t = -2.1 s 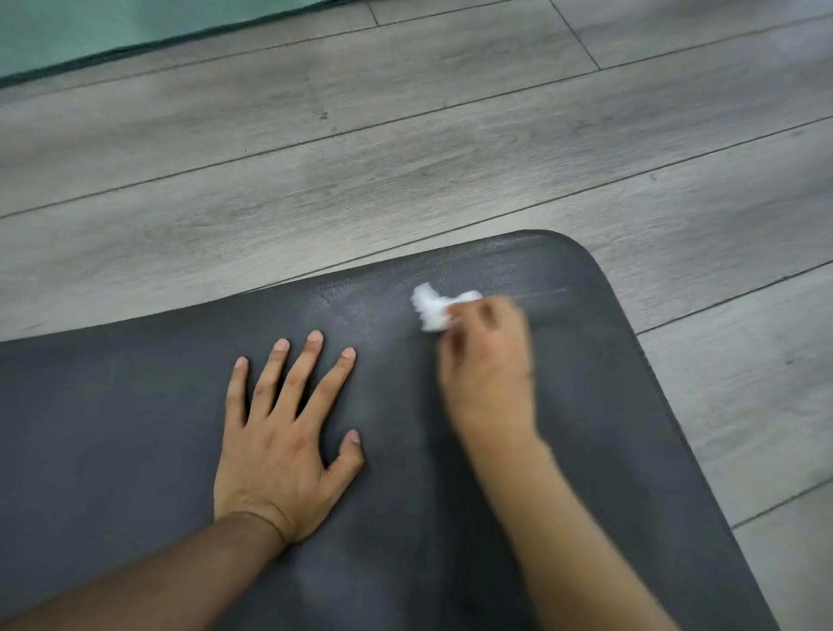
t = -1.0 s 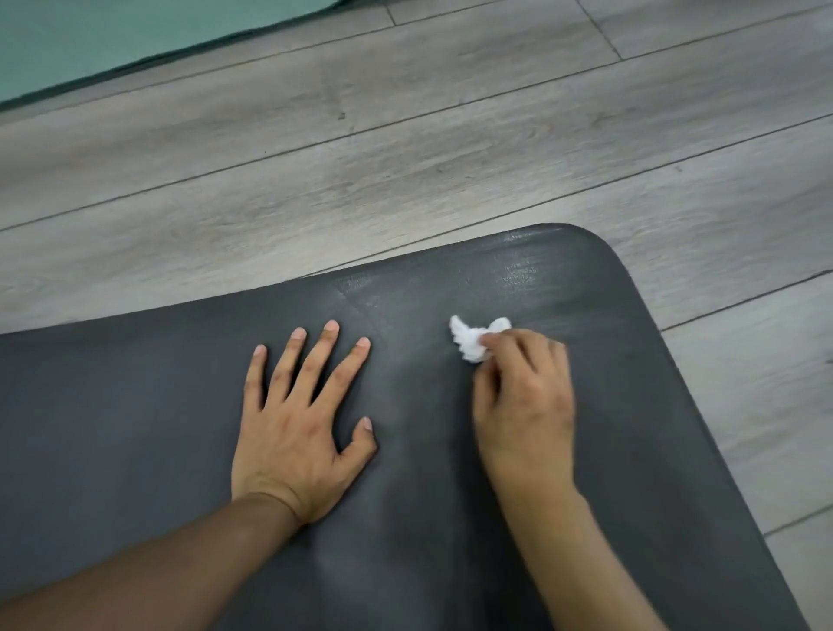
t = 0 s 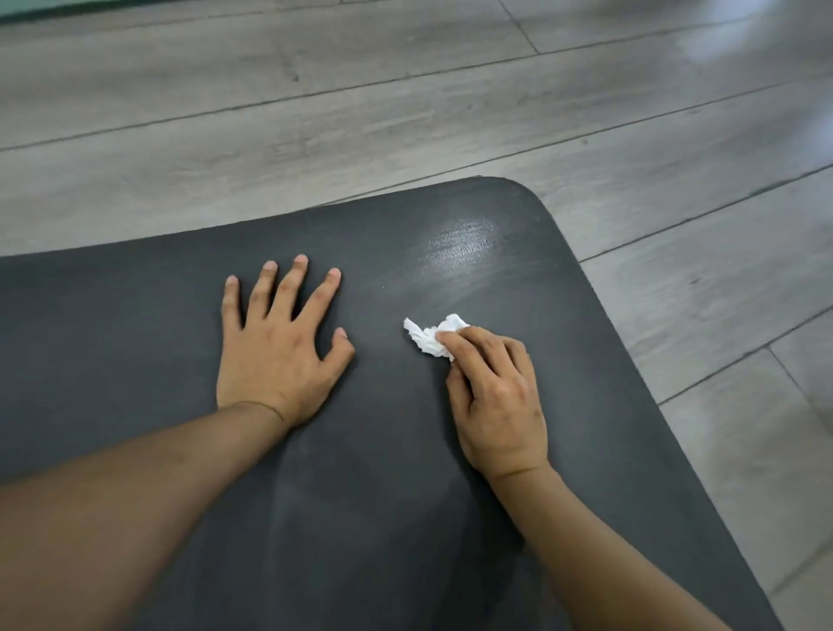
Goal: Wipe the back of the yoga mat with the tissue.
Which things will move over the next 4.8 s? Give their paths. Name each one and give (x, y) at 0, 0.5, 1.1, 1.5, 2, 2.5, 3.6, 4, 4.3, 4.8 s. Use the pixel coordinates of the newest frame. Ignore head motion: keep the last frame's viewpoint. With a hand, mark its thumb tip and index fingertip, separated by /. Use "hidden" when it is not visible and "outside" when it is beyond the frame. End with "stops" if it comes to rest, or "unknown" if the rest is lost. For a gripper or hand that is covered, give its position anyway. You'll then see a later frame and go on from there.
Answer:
crumpled white tissue: (436, 337) (435, 336) (382, 315) (484, 283) (549, 284) (535, 294) (560, 313) (555, 316) (463, 366) (565, 325)
left hand: (334, 331)/(328, 280) (384, 398)/(346, 334) (386, 391)/(348, 329) (386, 390)/(349, 328) (386, 387)/(349, 324) (384, 390)/(347, 327) (386, 391)/(353, 321) (382, 389)/(352, 321) (363, 387)/(347, 320) (398, 473)/(374, 412)
right hand: (462, 362)/(449, 333) (456, 362)/(442, 333) (408, 323)/(396, 318) (505, 304)/(497, 293) (549, 306)/(539, 291) (555, 316)/(547, 301) (579, 332)/(571, 312) (575, 335)/(564, 316) (490, 378)/(472, 362) (585, 342)/(576, 328)

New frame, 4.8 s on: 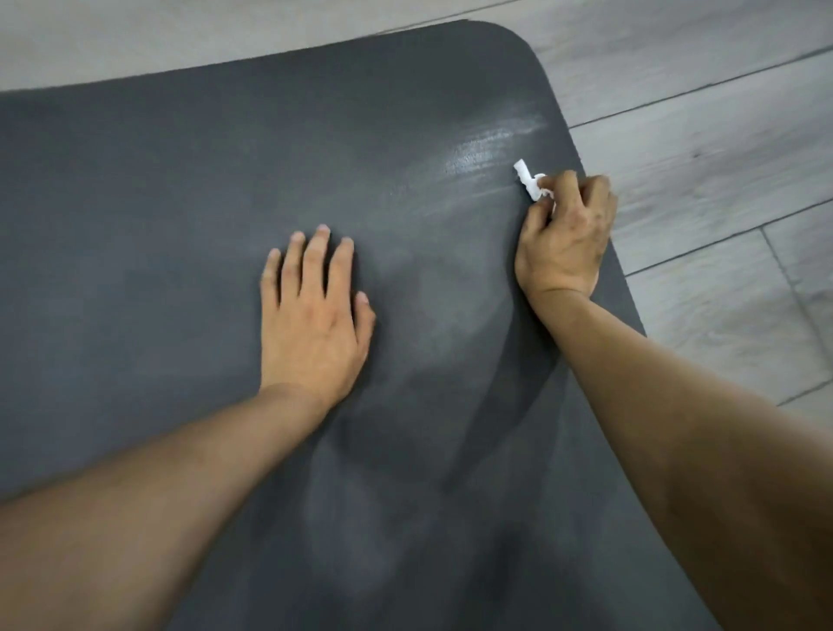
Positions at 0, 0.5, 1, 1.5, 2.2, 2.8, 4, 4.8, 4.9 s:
crumpled white tissue: (535, 186) (359, 277) (487, 221) (561, 232) (579, 267) (569, 293) (566, 296) (392, 437) (444, 417)
left hand: (354, 311)/(335, 258) (365, 367)/(344, 303) (363, 364)/(342, 301) (363, 362)/(340, 299) (362, 361)/(340, 299) (359, 363)/(338, 299) (419, 538)/(386, 464) stops
right hand: (552, 203)/(547, 191) (390, 291)/(374, 268) (488, 255)/(482, 241) (581, 249)/(575, 237) (579, 297)/(571, 279) (588, 320)/(576, 301) (588, 314)/(577, 296) (442, 445)/(424, 435) (484, 423)/(466, 412)

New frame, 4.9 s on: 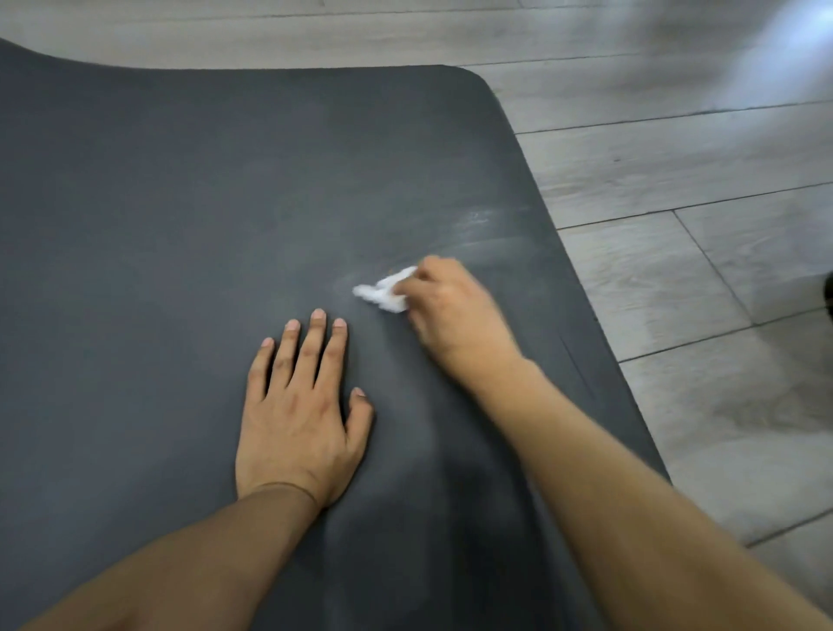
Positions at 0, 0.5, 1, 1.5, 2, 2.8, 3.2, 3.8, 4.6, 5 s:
crumpled white tissue: (388, 293) (386, 312) (525, 272) (434, 320) (381, 381) (541, 339) (566, 354) (543, 392) (579, 441) (493, 506)
left hand: (352, 390)/(330, 329) (353, 389)/(331, 329) (358, 385)/(339, 332) (365, 500)/(346, 351) (366, 499)/(346, 355) (364, 503)/(347, 355) (363, 504)/(346, 356) (367, 499)/(348, 356) outside/(364, 447) outside/(366, 446)
right hand: (423, 301)/(408, 293) (442, 313)/(429, 304) (547, 284)/(536, 273) (489, 327)/(474, 314) (417, 396)/(405, 385) (575, 363)/(558, 345) (598, 366)/(586, 350) (577, 420)/(566, 395) (613, 453)/(600, 433) (528, 505)/(518, 490)

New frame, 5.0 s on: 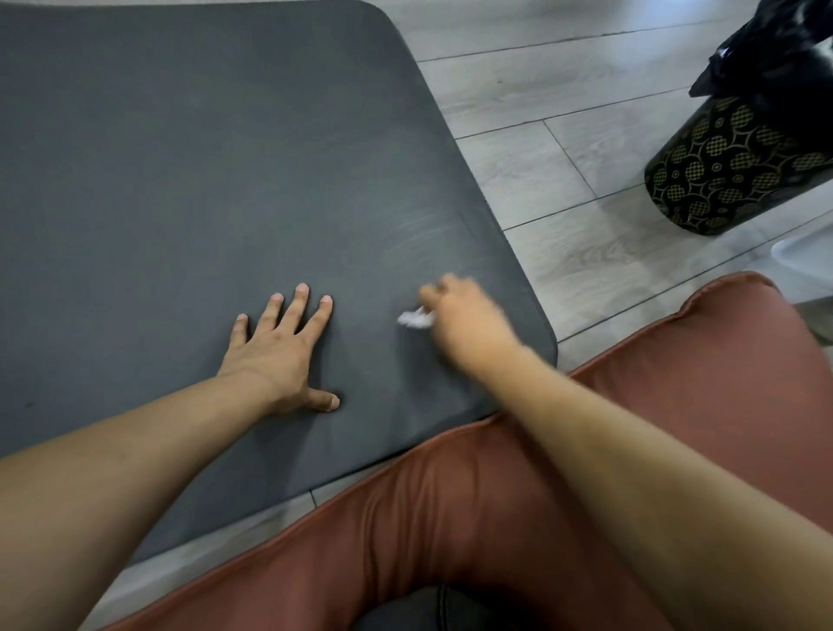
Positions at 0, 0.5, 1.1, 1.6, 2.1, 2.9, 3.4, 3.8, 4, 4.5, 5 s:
crumpled white tissue: (418, 319) (412, 329) (496, 309) (317, 360) (281, 186) (235, 8) (209, 1) (130, 16) (229, 29) (229, 24) (38, 35)
left hand: (343, 399)/(326, 290) (343, 400)/(326, 289) (344, 398)/(327, 288) (289, 334)/(304, 279) (212, 202)/(207, 182) (159, 94)/(138, 58) (162, 102)/(140, 63) (158, 100)/(140, 65) (154, 100)/(135, 63) (29, 142)/outside (28, 143)/outside
right hand: (439, 312)/(433, 307) (453, 311)/(448, 301) (509, 311)/(515, 297) (343, 399)/(335, 371) (298, 178)/(296, 180) (243, 6)/(242, 9) (227, 8)/(219, 5) (153, 20)/(145, 19) (247, 35)/(239, 30) (241, 25)/(241, 26) (63, 46)/(57, 43)

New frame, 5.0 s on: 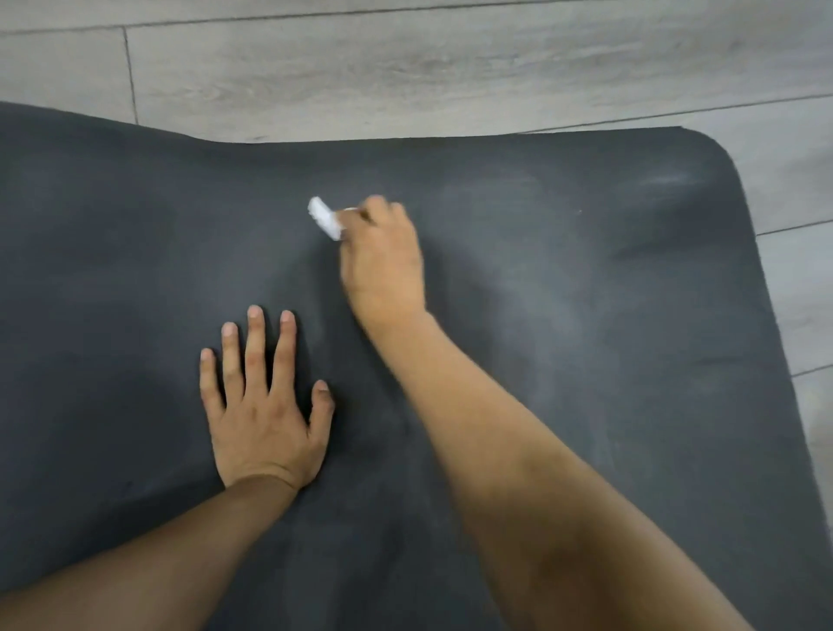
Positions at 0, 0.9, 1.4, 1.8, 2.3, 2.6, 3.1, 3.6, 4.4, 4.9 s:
crumpled white tissue: (328, 220) (546, 218) (588, 260) (466, 244) (442, 208) (268, 207) (251, 200) (306, 217) (372, 151) (397, 150)
right hand: (356, 239)/(343, 223) (550, 241)/(538, 218) (614, 289)/(597, 270) (490, 262)/(477, 245) (484, 212)/(467, 196) (300, 217)/(280, 210) (296, 206)/(270, 200) (337, 224)/(317, 210) (404, 171)/(394, 161) (418, 171)/(405, 156)

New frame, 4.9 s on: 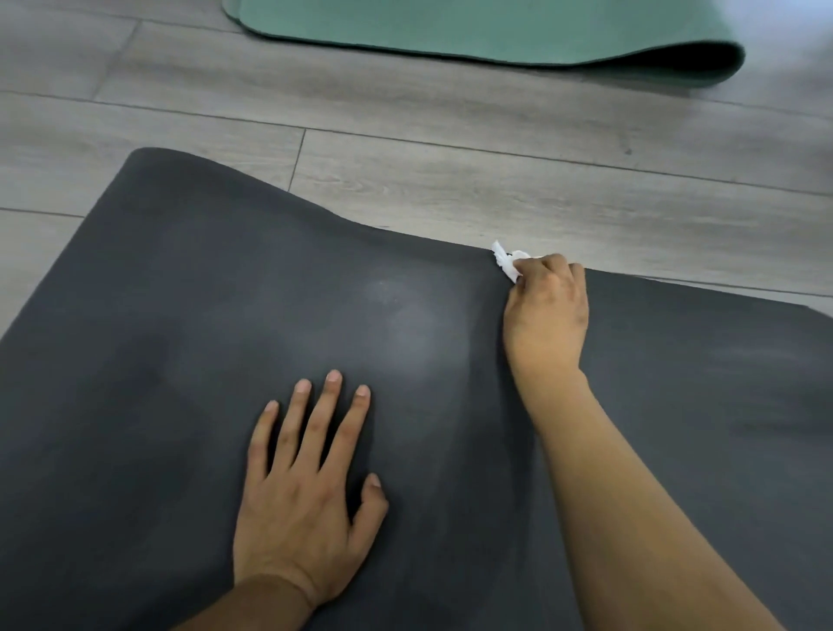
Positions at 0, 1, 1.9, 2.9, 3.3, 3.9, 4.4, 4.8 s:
crumpled white tissue: (509, 261) (484, 506) (675, 476) (666, 503) (551, 532) (656, 573) (569, 623) outside
left hand: (366, 481)/(355, 396) (365, 466)/(352, 390) outside/(357, 614) outside/(354, 608) outside/(356, 607) outside/(356, 607) outside/(360, 613) outside
right hand: (526, 284)/(515, 269) (512, 531)/(495, 505) (712, 504)/(699, 474) (694, 530)/(669, 490) (573, 565)/(547, 526) (661, 598)/(641, 559) outside outside

